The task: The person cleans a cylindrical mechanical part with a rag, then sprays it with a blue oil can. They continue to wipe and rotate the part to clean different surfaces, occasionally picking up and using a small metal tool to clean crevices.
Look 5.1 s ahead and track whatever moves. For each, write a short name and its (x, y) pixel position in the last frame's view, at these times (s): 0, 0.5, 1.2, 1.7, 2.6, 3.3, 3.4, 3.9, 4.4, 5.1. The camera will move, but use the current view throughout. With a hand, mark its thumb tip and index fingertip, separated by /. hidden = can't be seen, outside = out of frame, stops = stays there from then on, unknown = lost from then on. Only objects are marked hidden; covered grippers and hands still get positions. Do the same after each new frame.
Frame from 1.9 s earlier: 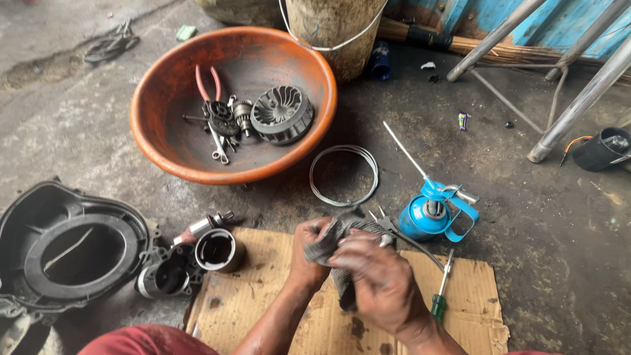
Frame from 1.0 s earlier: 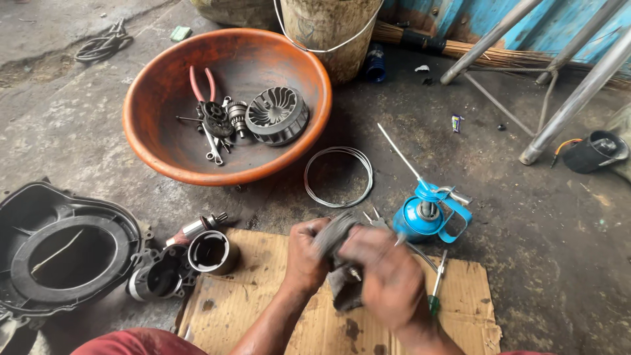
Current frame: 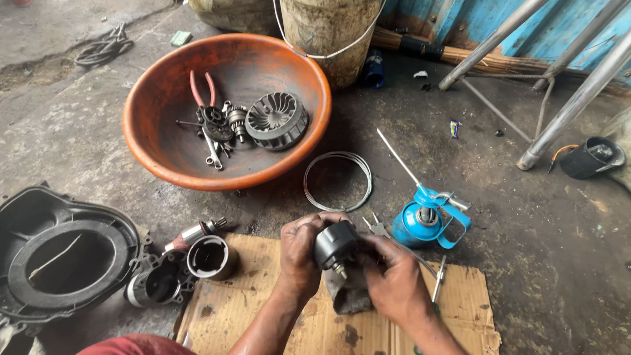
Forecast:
grey rag: (347, 289) (360, 266) (337, 259) (352, 248) (353, 251) (360, 257) (352, 255) (365, 259) (321, 242) (358, 251)
black cylindrical motor end cap: (337, 246) (376, 235) (426, 201) (382, 221) (369, 278) (383, 255) (385, 252) (370, 256) (355, 259) (388, 241)
left hand: (315, 228)/(338, 236) (308, 202)/(347, 212) (330, 239)/(342, 223) (348, 224)/(355, 210) (340, 215)/(352, 214) (343, 222)/(351, 213) (334, 211)/(350, 219) (364, 241)/(360, 214) (298, 196)/(323, 215) (358, 233)/(359, 216)
right hand: (361, 254)/(355, 237) (403, 220)/(369, 217) (455, 200)/(422, 193) (381, 234)/(350, 232) (368, 263)/(356, 263) (370, 260)/(344, 248) (368, 260)/(350, 244) (374, 251)/(348, 247) (357, 269)/(348, 255) (373, 248)/(368, 234)

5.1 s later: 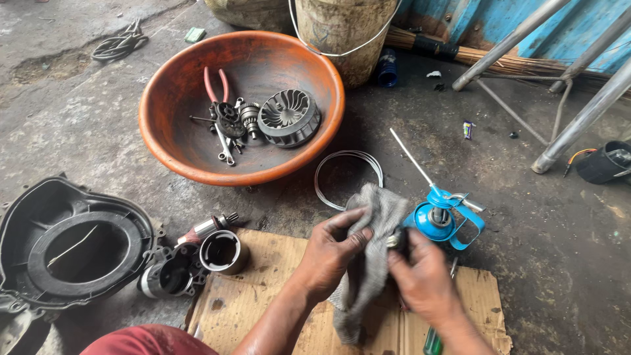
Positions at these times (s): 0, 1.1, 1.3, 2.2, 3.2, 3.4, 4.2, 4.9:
grey rag: (369, 251) (365, 274) (360, 269) (389, 244) (381, 244) (343, 228) (327, 235) (374, 250)
black cylindrical motor end cap: (399, 242) (395, 258) (378, 269) hidden hidden (373, 241) (361, 255) (406, 224)
left hand: (370, 233)/(370, 217) (377, 247)/(361, 249) (363, 237)/(353, 245) (381, 247)/(389, 222) (373, 236)/(377, 222) (356, 225)/(355, 216) (322, 207)/(342, 220) (393, 252)/(391, 223)
right hand: (384, 249)/(379, 234) (386, 274)/(382, 247) (368, 285)/(383, 262) (420, 230)/(384, 226) (395, 245)/(391, 220) (370, 245)/(362, 235) (378, 252)/(354, 245) (416, 235)/(403, 223)

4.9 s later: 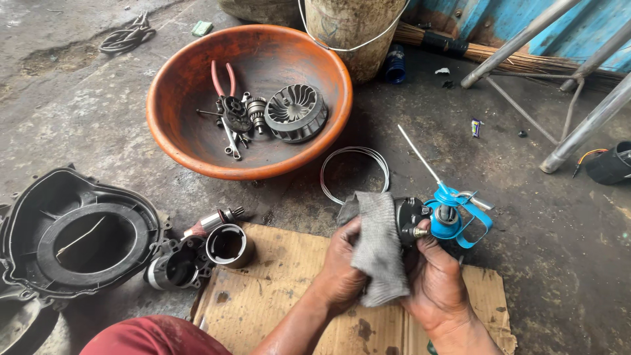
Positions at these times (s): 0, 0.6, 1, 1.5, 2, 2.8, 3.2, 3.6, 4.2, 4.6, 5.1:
grey rag: (378, 247) (329, 242) (364, 230) (347, 224) (353, 232) (369, 241) (344, 214) (317, 221) (320, 236) (375, 267) (304, 238)
black cylindrical motor end cap: (410, 221) (376, 253) (387, 218) (391, 220) (392, 223) (400, 230) (433, 219) (429, 248) (410, 270) (202, 236) (197, 247)
left hand: (397, 248)/(395, 220) (312, 201)/(338, 210) (388, 243)/(384, 222) (329, 201)/(369, 197) (378, 238)/(374, 215) (384, 260)/(386, 235) (296, 185)/(321, 183) (290, 188)/(320, 179) (334, 216)/(349, 218) (347, 214)/(364, 217) (350, 201)/(369, 208)
right hand: (420, 232)/(406, 220) (379, 260)/(365, 235) (405, 228)/(387, 219) (414, 224)/(392, 216) (405, 225)/(394, 221) (424, 223)/(394, 225) (462, 210)/(421, 203) (435, 219)/(423, 234) (405, 284)/(412, 268) (194, 257)/(209, 202) (299, 210)/(323, 183)

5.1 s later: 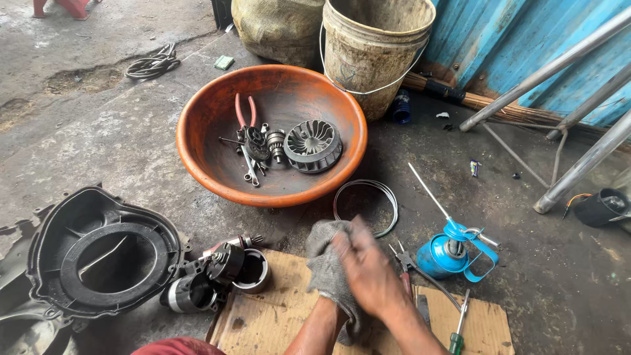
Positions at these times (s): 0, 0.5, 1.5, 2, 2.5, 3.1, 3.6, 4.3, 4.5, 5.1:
grey rag: (330, 264) hidden hidden (370, 325) (401, 350) stops
round ribbed metal housing: (255, 143) (314, 154) (386, 272) (362, 259) (365, 255) (375, 274) (410, 292) (505, 343) stops
blue oil can body: (442, 256) (442, 256) (442, 256) (442, 256) (442, 256) (447, 263) (446, 260) (496, 216) (505, 211) (523, 199)
blue oil can pump top with spout and handle: (460, 234) (460, 234) (460, 234) (460, 234) (457, 237) (475, 239) (464, 239) (529, 215) (538, 214) (562, 212)
left hand: (368, 231)/(385, 238) (392, 245)/(410, 254) (359, 248)/(387, 256) (340, 229)/(354, 236) (343, 249)/(359, 229) (342, 240)/(373, 251) (394, 301)/(391, 267) (473, 234)/(498, 184) (479, 229)/(513, 178) (485, 214)/(529, 166)
right hand: (328, 237)/(347, 212) (303, 171)/(322, 165) (386, 298)/(397, 264) (397, 337)/(402, 324) (457, 261)/(483, 245) (474, 253)/(477, 246) (466, 249)/(465, 244) (514, 237)/(521, 217) (519, 235)/(528, 215) (532, 235)/(547, 219)

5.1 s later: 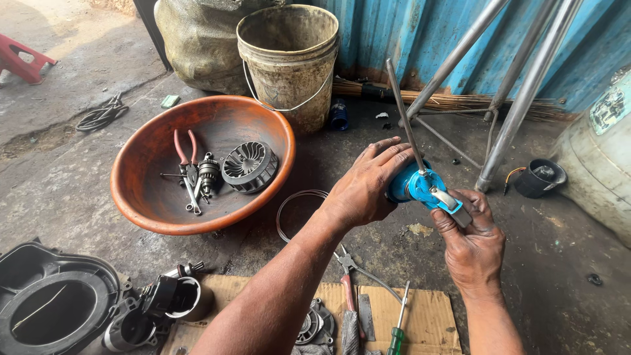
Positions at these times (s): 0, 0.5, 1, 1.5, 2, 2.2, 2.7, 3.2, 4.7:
round ribbed metal housing: (314, 323) (314, 323) (314, 323) (266, 312) (290, 272) (283, 262) (270, 256) (270, 257) (281, 264)
blue oil can body: (402, 183) (390, 241) (371, 249) stops
blue oil can pump top with spout and handle: (432, 189) (413, 199) (420, 206) (422, 208) (354, 223) (358, 219) (362, 217) (345, 228) (353, 224)
left hand: (395, 202)/(415, 151) (396, 260)/(384, 223) (329, 277)/(331, 237) (303, 328)/(286, 293) (350, 305)/(329, 256) (348, 300)/(329, 253) (341, 286)/(318, 249) (331, 269)/(320, 243) (340, 285)/(334, 251)
right hand: (436, 215)/(447, 197) (421, 216)/(422, 207) (427, 217)/(426, 213) (437, 216)/(432, 214) (372, 241)/(371, 233) (377, 240)/(377, 230) (380, 241)/(381, 228) (369, 245)/(370, 232) (374, 241)/(380, 236)

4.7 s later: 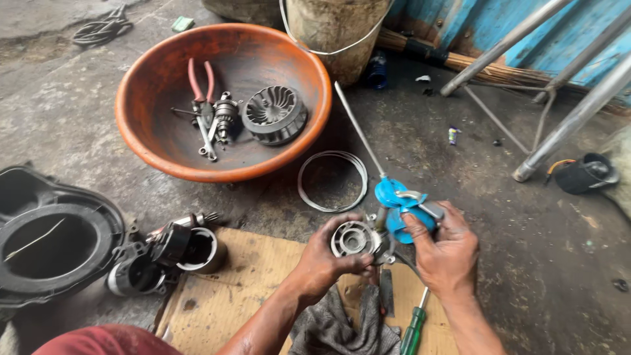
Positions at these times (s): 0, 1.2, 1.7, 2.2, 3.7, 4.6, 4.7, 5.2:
round ribbed metal housing: (356, 242) (351, 238) (350, 237) (342, 229) (342, 216) (354, 220) (352, 224) (343, 231)
blue oil can pump top with spout and handle: (399, 196) (423, 191) (411, 200) (449, 177) (431, 196) stops
left hand: (369, 259)/(362, 221) (363, 254)/(353, 210) (365, 255)/(352, 211) (355, 241)/(341, 202) (342, 215)/(338, 196) (353, 226)/(350, 200) (349, 223)/(350, 200) (346, 222)/(341, 194)
right hand: (413, 217)/(420, 213) (418, 218)/(427, 209) (411, 221)/(424, 209) (450, 202)/(458, 197) (360, 238)/(366, 204) (377, 233)/(382, 230) (383, 225)/(385, 225) (369, 242)/(363, 216)

